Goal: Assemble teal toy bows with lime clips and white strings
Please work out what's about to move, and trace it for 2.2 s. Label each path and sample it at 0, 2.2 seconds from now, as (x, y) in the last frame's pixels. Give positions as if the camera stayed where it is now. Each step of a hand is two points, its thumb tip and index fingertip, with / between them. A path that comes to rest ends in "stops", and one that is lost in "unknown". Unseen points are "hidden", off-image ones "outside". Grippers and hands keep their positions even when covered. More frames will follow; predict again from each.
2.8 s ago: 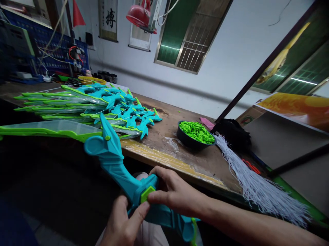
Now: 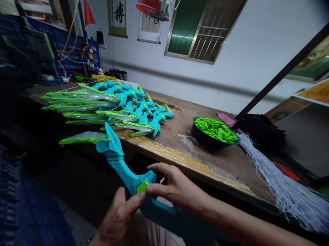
teal toy bow with lime limbs: (140, 188) (135, 209)
left hand: (142, 189)/(142, 182) (137, 183)/(138, 186)
right hand: (146, 189)/(144, 171) (217, 161)/(217, 169)

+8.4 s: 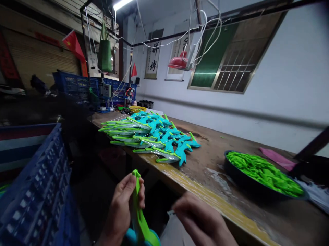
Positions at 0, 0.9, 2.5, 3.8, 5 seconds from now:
teal toy bow with lime limbs: (143, 232) (135, 222) (142, 216) (141, 222) (140, 218)
white string: hidden (132, 203) hidden (161, 211) (148, 192)
left hand: (136, 174)/(141, 182) (122, 192)/(134, 210) (139, 186)/(145, 187) (149, 189)/(150, 194) (148, 190)/(148, 199)
right hand: (170, 208)/(168, 219) (134, 204)/(137, 218) (146, 191)/(141, 197) (152, 189)/(150, 192) (149, 190)/(148, 197)

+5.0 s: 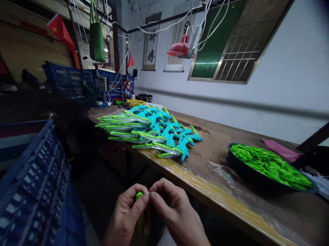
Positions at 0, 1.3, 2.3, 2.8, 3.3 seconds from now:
white string: (149, 194) (150, 197) (154, 199) outside (153, 199)
left hand: (148, 193)/(149, 201) (149, 193)/(150, 205) (152, 193)/(152, 209) (150, 194)/(151, 207) (149, 189)/(149, 207)
right hand: (149, 191)/(149, 199) (158, 199)/(151, 205) (160, 199)/(156, 207) (154, 204)/(148, 205) (163, 189)/(157, 195)

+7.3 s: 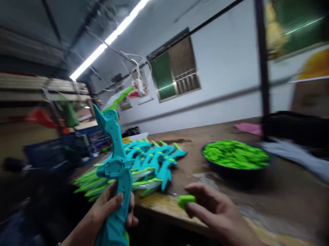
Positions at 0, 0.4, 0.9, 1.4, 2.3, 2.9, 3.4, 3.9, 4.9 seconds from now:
teal toy bow with lime limbs: (117, 168) (168, 192) (172, 226) (170, 237) outside outside (162, 228) (140, 192) (151, 224)
lime plastic clip: (186, 201) (185, 216) (171, 218) (168, 228) outside hidden hidden hidden hidden
left hand: (125, 197)/(130, 192) (168, 204)/(180, 228) outside/(175, 223) outside/(177, 227) outside unknown
right hand: (189, 206)/(189, 198) (188, 215)/(186, 212) (171, 210)/(165, 217) (168, 220)/(161, 223) outside outside (216, 187)/(210, 182) (231, 160)/(234, 158) (156, 226)/(152, 232)

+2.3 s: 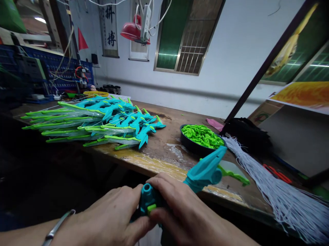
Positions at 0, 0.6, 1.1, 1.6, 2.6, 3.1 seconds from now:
teal toy bow with lime limbs: (151, 200) (160, 208) (141, 174) (124, 143) (135, 170) (134, 175)
right hand: (156, 211)/(146, 194) (139, 225)/(143, 213) (190, 153)/(186, 149) (201, 138)/(203, 138) (147, 172)/(141, 177) (147, 175)/(141, 171)

